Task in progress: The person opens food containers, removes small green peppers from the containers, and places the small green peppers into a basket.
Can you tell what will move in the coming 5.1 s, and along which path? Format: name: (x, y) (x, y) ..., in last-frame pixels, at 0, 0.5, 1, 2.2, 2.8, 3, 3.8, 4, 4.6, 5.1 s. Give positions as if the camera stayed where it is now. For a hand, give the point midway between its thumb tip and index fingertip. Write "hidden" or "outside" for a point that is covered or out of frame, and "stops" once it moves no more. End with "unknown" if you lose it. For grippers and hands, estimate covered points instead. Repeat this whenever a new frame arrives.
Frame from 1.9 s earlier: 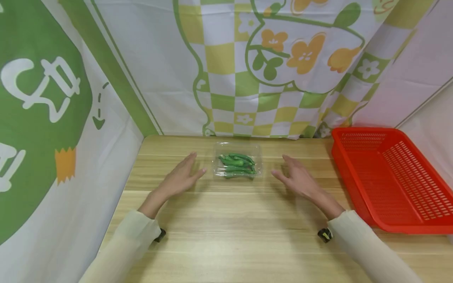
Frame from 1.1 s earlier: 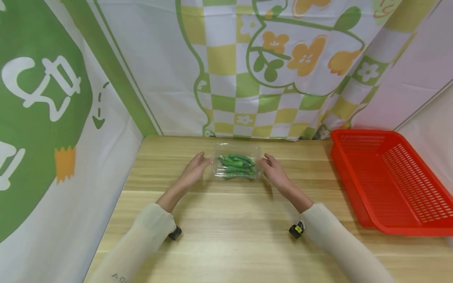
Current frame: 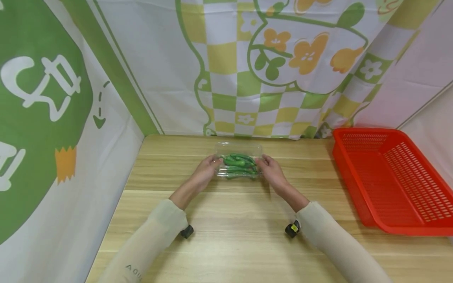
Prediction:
clear plastic clamshell container: (239, 162) (238, 166) (238, 174) (239, 182) stops
left hand: (215, 157) (212, 160) (212, 168) (212, 178) (212, 177) (211, 176) (216, 166) (223, 170) (242, 189) (252, 194)
right hand: (253, 155) (253, 159) (253, 168) (254, 177) (255, 178) (257, 178) (262, 185) (263, 188) (261, 198) (258, 202)

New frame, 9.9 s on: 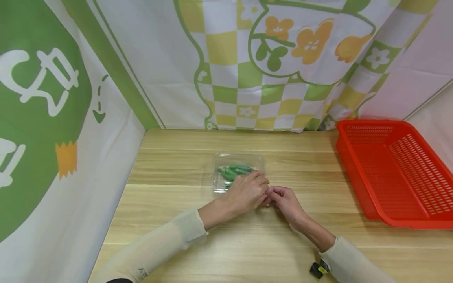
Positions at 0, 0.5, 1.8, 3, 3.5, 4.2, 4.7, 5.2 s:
left hand: (259, 189) (258, 190) (203, 169) (205, 193) stops
right hand: (258, 193) (261, 189) (265, 169) (229, 181) (219, 184) (212, 185) (209, 190) (208, 190)

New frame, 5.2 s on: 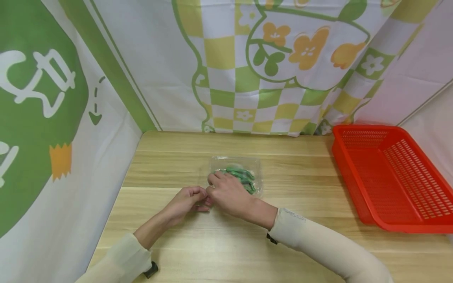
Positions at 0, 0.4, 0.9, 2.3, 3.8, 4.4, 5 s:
right hand: (204, 193) (204, 195) (204, 192) (205, 191) (237, 149) (249, 132) (255, 128)

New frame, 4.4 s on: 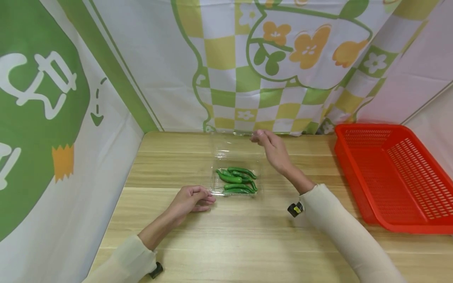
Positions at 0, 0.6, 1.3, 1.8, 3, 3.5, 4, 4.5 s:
left hand: (204, 193) (206, 195) (207, 198) (207, 198) (202, 190) (201, 174) (204, 170) (209, 170)
right hand: (250, 132) (256, 128) (253, 138) (253, 145) (260, 147) (261, 147) (252, 145) (237, 152)

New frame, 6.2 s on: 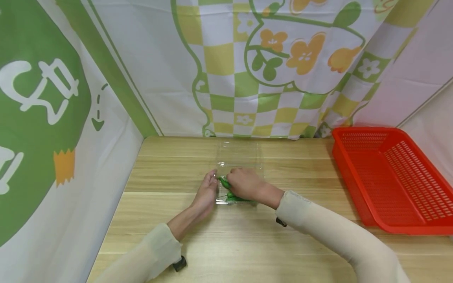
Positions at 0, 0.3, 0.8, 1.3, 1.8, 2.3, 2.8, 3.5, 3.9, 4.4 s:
small green pepper: (231, 186) (231, 187) (231, 187) (230, 186) (234, 184) (239, 177) (255, 162) (292, 137) (320, 127) (347, 125)
right hand: (227, 185) (227, 185) (227, 187) (227, 188) (230, 186) (236, 181) (253, 166) (288, 143) (315, 131) (339, 128)

